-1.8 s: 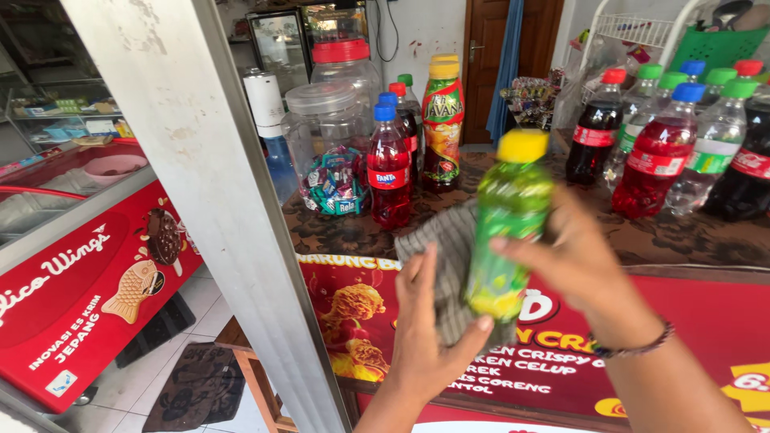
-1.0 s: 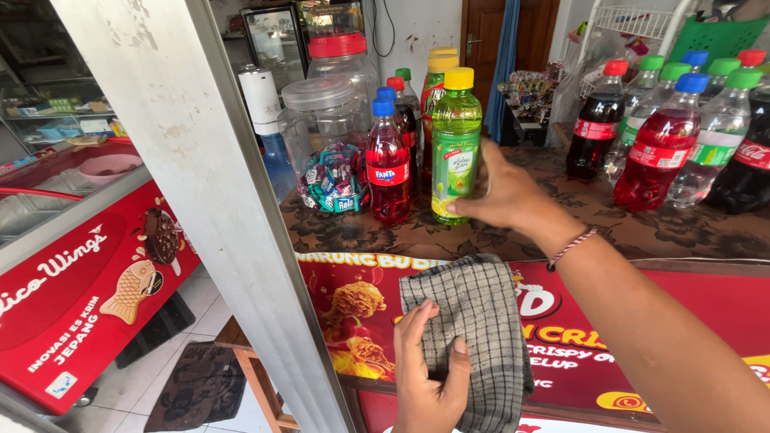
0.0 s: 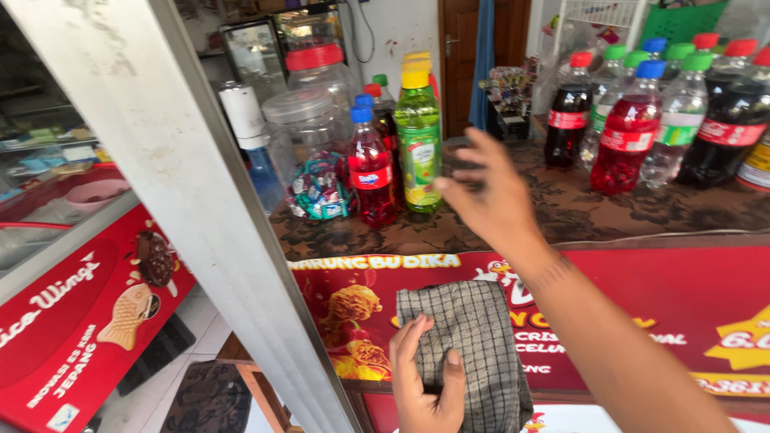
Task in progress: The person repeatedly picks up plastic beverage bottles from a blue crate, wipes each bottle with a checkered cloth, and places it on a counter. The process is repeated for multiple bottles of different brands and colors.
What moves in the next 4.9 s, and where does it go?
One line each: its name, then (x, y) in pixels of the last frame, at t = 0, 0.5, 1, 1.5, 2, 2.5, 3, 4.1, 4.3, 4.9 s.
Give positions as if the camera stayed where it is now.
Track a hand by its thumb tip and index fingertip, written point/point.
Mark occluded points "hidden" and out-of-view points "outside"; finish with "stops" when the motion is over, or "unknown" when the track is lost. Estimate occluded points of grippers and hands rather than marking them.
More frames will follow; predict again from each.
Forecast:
gray checkered cloth: (464, 355) outside outside outside outside outside outside outside outside outside
left hand: (455, 351)/(419, 318) outside/(577, 411) outside outside outside outside outside outside outside outside
right hand: (446, 191)/(475, 138) outside outside outside outside outside outside outside outside outside

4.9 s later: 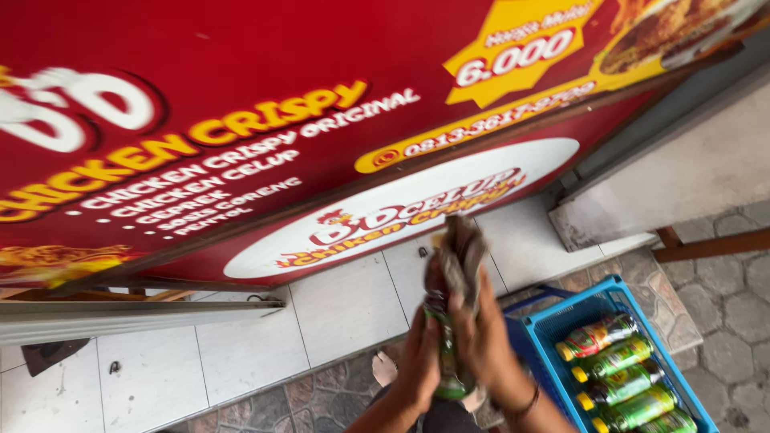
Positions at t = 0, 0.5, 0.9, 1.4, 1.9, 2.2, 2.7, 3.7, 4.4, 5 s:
gray checkered cloth: (463, 265) (392, 217) (287, 330) (227, 224) (337, 358) (342, 359) (179, 287) hidden outside outside
dark tea bottle with green label: (443, 325) (391, 312) (259, 268) (254, 358) (262, 320) (286, 327) (199, 378) hidden outside outside
left hand: (429, 316)/(433, 298) (382, 307)/(391, 271) (263, 292)/(275, 251) (256, 360)/(274, 304) (225, 398)/(183, 335) (266, 402)/(168, 360) (164, 426)/(164, 315) unknown
right hand: (454, 303)/(461, 264) (397, 269)/(394, 225) (289, 381)/(286, 322) (287, 248)/(275, 233) (347, 295)/(337, 287) (329, 285)/(325, 269) (263, 271)/(250, 273) unknown

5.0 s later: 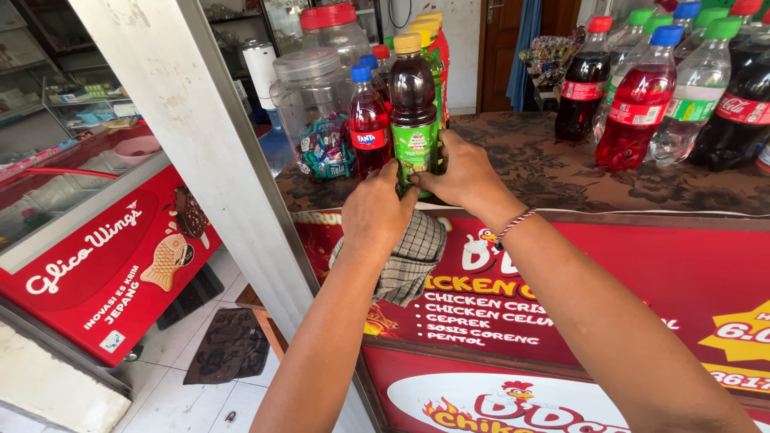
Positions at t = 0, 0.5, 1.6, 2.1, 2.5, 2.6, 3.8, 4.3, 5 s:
gray checkered cloth: (407, 257) (411, 254) (514, 401) outside outside outside outside outside outside
dark tea bottle with green label: (414, 117) (413, 115) (408, 156) stops
left hand: (416, 191)/(395, 164) (416, 187)/(397, 170) (488, 356)/(484, 336) outside outside outside outside outside outside
right hand: (415, 179)/(436, 147) (413, 175)/(433, 140) (538, 402)/(514, 376) outside outside outside outside outside outside

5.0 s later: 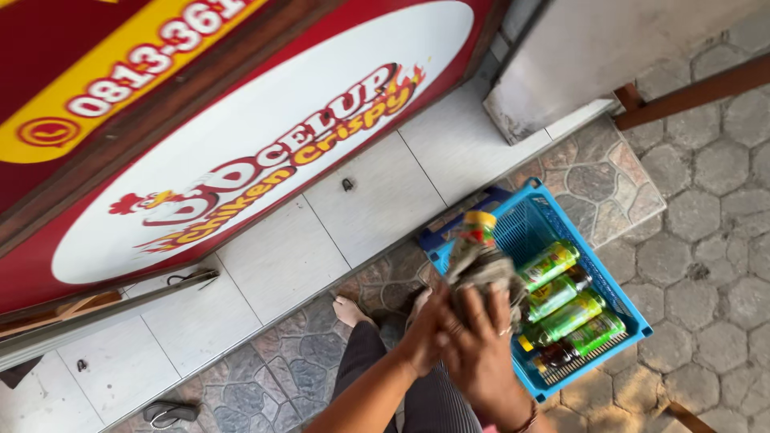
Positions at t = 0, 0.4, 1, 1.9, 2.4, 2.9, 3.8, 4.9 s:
gray checkered cloth: (485, 286) (421, 297) (385, 213) (241, 371) (39, 289) outside outside outside
Javana tea bottle with red label: (473, 255) (414, 247) (389, 297) (276, 256) (246, 291) (160, 399) (72, 413) outside
left hand: (443, 280)/(473, 265) (388, 265)/(400, 240) (359, 304)/(379, 270) (246, 290)/(262, 250) (212, 330)/(224, 283) outside/(140, 404) outside outside
right hand: (443, 336)/(441, 304) (430, 326)/(439, 287) (386, 256)/(402, 203) (273, 388)/(240, 353) (148, 302)/(146, 228) (83, 305)/(103, 248) outside outside

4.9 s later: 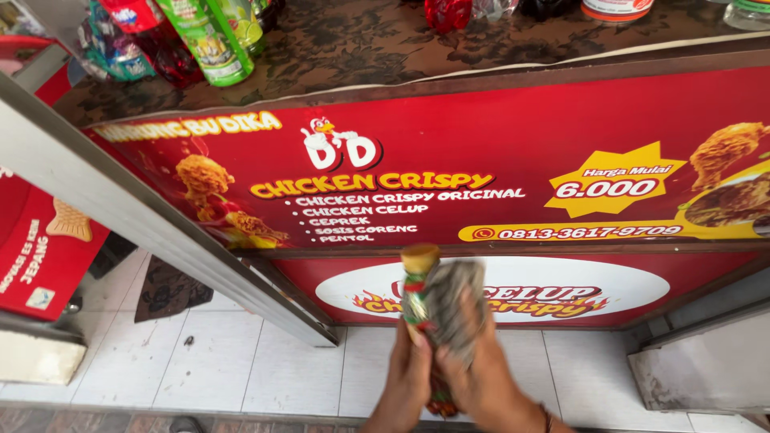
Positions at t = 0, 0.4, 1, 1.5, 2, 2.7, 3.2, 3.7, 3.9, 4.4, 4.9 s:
gray checkered cloth: (455, 307) (477, 342) (479, 377) (494, 388) (491, 322) (373, 285) (290, 254) (286, 215) (291, 223) (301, 229) (306, 233)
Javana tea bottle with red label: (425, 325) (436, 314) (452, 318) (468, 337) (436, 345) (322, 307) (324, 256) outside outside outside outside
left hand: (425, 337)/(424, 299) (435, 335)/(418, 292) (468, 346)/(431, 298) (493, 361)/(440, 318) (410, 358)/(414, 309) (337, 332)/(328, 284) (260, 296)/(277, 262) (269, 240)/(255, 217) (270, 243)/(258, 219) (275, 247)/(267, 224) (281, 249)/(275, 227)
right hand: (439, 353)/(453, 301) (475, 344)/(470, 326) (489, 327)/(463, 323) (490, 351)/(470, 337) (523, 291)/(494, 291) (367, 352)/(375, 280) (341, 314)/(349, 249) outside outside (299, 1)/outside outside

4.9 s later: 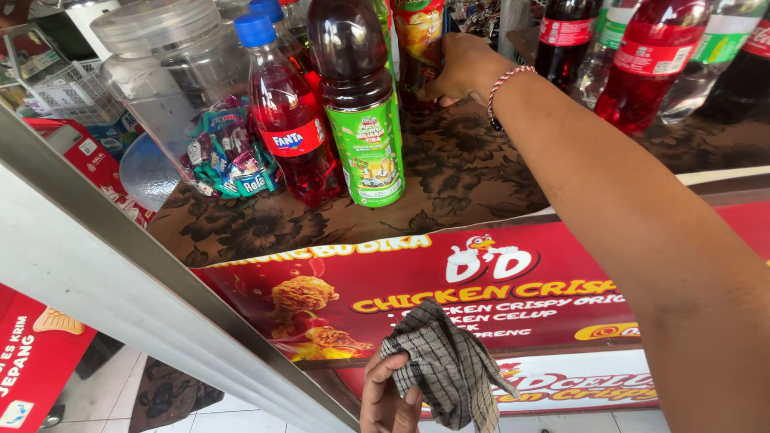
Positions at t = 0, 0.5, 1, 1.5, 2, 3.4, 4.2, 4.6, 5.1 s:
gray checkered cloth: (443, 363) (449, 360) (467, 370) (602, 417) outside outside outside outside outside
Javana tea bottle with red label: (419, 42) (410, 33) (428, 57) (428, 57) hidden hidden hidden hidden hidden
left hand: (414, 386)/(403, 358) (419, 381)/(409, 355) (439, 392)/(426, 361) (577, 425)/(560, 388) outside outside outside outside outside
right hand: (424, 98)/(445, 82) (412, 104)/(429, 76) (474, 184)/(468, 129) (640, 403)/(628, 299) outside outside outside outside outside

